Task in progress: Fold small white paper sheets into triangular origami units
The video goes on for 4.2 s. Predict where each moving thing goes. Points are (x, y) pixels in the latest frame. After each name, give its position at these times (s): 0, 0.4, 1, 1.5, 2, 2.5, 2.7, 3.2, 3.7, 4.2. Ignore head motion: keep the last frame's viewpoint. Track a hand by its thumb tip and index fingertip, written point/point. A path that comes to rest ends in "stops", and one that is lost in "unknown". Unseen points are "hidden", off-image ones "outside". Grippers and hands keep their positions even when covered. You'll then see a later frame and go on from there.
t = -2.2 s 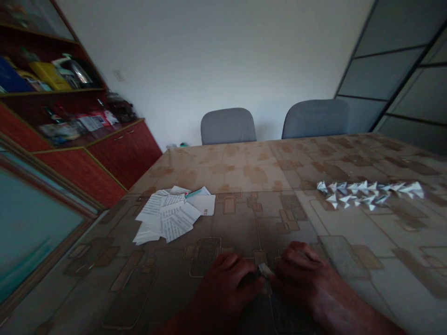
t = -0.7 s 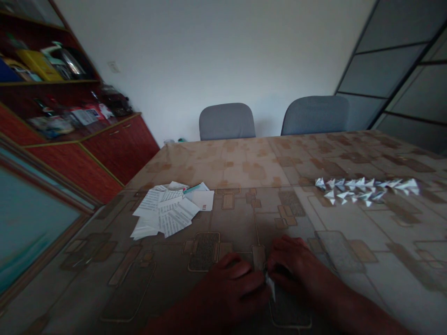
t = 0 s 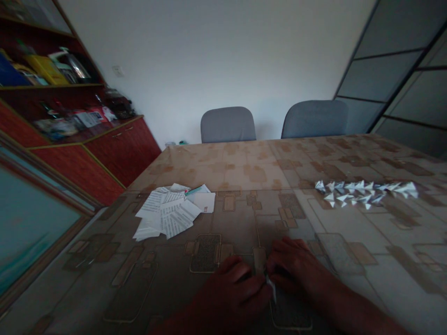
small folded white paper: (271, 287) (271, 281) (268, 279) (270, 285) (269, 262) (273, 259) (274, 260) (274, 272) (268, 277) (268, 262)
left hand: (265, 299)/(272, 292) (269, 295)/(268, 294) (272, 297)/(267, 291) (268, 303)/(262, 288) (268, 268)/(263, 278) (267, 265)/(261, 276) (263, 265)/(258, 275) (257, 279)/(260, 292) (258, 281)/(259, 288) (269, 275)/(260, 283)
right hand: (277, 274)/(274, 279) (274, 272)/(272, 272) (279, 277)/(271, 268) (279, 274)/(272, 273) (277, 260)/(280, 265) (276, 255)/(278, 266) (277, 257)/(280, 268) (275, 274)/(276, 280) (280, 269)/(276, 276) (269, 263)/(272, 273)

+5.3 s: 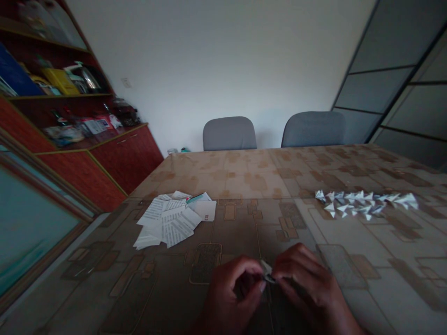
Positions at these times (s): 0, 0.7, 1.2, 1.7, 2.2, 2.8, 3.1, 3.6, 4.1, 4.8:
left hand: (259, 281)/(262, 282) (262, 285)/(262, 289) (259, 286)/(262, 286) (257, 281)/(261, 282) (262, 293)/(263, 291) (263, 288)/(262, 289) (263, 291)/(262, 289) (269, 280)/(260, 288) (266, 278)/(257, 282) (265, 277)/(265, 276)
right hand: (276, 275)/(276, 284) (271, 282)/(276, 291) (273, 279)/(273, 285) (274, 275)/(274, 281) (276, 275)/(273, 277) (273, 270)/(275, 278) (270, 285)/(276, 294) (272, 279)/(267, 285) (271, 277)/(269, 284) (276, 269)/(275, 279)

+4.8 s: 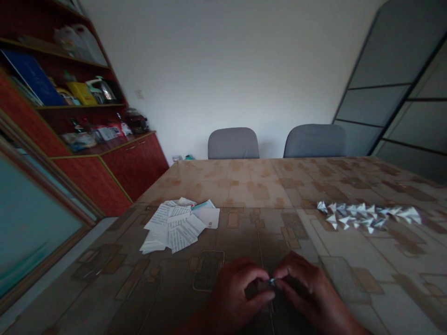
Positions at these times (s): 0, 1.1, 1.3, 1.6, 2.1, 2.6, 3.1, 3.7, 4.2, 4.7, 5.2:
small folded white paper: (272, 282) (269, 290) (265, 277) (267, 278) (266, 282) (269, 273) (270, 279) (270, 285) stops
left hand: (267, 287)/(267, 286) (265, 283)/(263, 290) (263, 273)/(257, 281) (264, 280)/(263, 275) (264, 277)/(261, 286) (266, 276)/(261, 277) (264, 284)/(263, 277) (261, 282)/(266, 290) (261, 284)/(264, 289) (269, 285)/(261, 281) (264, 281)/(257, 269)
right hand: (277, 279)/(277, 289) (272, 283)/(279, 298) (270, 290)/(271, 300) (272, 289)/(272, 301) (275, 289)/(279, 305) (276, 280)/(276, 295) (273, 285)/(276, 302) (278, 287)/(275, 285) (276, 282)/(274, 293) (275, 279)/(277, 289) (272, 278)/(278, 297)

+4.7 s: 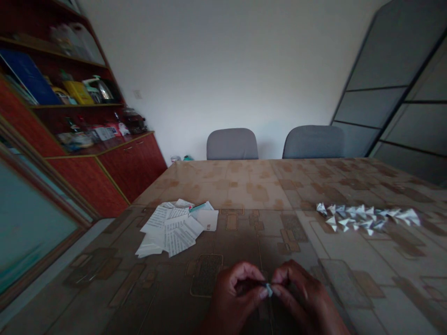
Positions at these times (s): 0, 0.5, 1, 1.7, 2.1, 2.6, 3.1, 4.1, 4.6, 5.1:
small folded white paper: (268, 288) (267, 290) (270, 282) (269, 289) (270, 287) (268, 281) (275, 288) (265, 280) (269, 285) (264, 280)
left hand: (269, 290)/(261, 286) (264, 286)/(256, 273) (269, 294)/(260, 286) (269, 293)/(262, 302) (267, 293)/(262, 301) (266, 283)/(258, 290) (261, 299)/(265, 303) (263, 284)/(255, 290) (268, 286)/(263, 285) (262, 273)/(256, 282)
right hand: (275, 283)/(277, 295) (272, 283)/(278, 303) (276, 278)/(277, 290) (270, 288)/(273, 292) (273, 289)/(272, 293) (271, 285)/(268, 286) (277, 287)/(274, 296) (277, 270)/(275, 277) (271, 282)/(275, 298) (268, 289)/(266, 299)

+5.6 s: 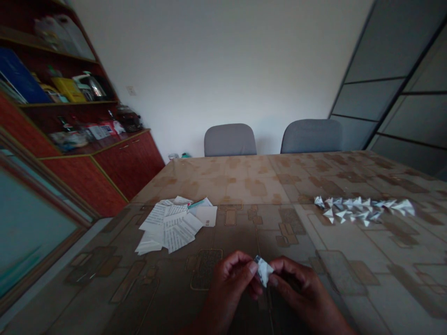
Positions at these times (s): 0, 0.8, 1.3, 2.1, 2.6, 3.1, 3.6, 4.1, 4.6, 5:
left hand: (258, 264)/(257, 274) (260, 269)/(255, 270) (262, 277)/(258, 266) (261, 276)/(266, 277) (267, 285)/(268, 270) (268, 282)/(267, 270) (262, 270)/(262, 272) (263, 270)/(261, 274) (262, 288)/(262, 269) (259, 277)/(267, 264)
right hand: (268, 275)/(264, 290) (271, 282)/(273, 293) (269, 279)/(265, 284) (268, 273)/(274, 288) (273, 267)/(278, 285) (273, 269)/(278, 288) (266, 279)/(272, 283) (269, 276)/(272, 276) (272, 280)/(271, 285) (274, 276)/(269, 274)

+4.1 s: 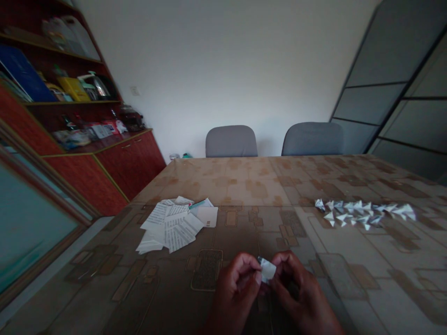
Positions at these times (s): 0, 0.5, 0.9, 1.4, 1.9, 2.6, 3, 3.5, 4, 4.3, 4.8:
small folded white paper: (267, 270) (268, 279) (269, 275) (267, 257) (263, 256) (269, 257) (269, 261) (271, 260) (275, 263) (273, 262) (271, 266)
left hand: (264, 272)/(261, 276) (262, 289)/(262, 271) (259, 279)/(267, 265) (261, 263)/(266, 249) (262, 265)/(265, 249) (265, 259)/(271, 250) (266, 256)/(269, 252) (267, 260)/(271, 251) (273, 272)/(271, 252) (270, 269)/(269, 250) (266, 265)/(269, 258)
right hand: (270, 278)/(273, 278) (272, 281)/(271, 287) (274, 278)/(269, 275) (274, 259)/(267, 250) (273, 256)/(261, 255) (277, 255)/(265, 250) (275, 257)/(262, 252) (277, 257)/(271, 260) (280, 261)/(277, 265) (280, 265)/(276, 266) (279, 271)/(271, 264)

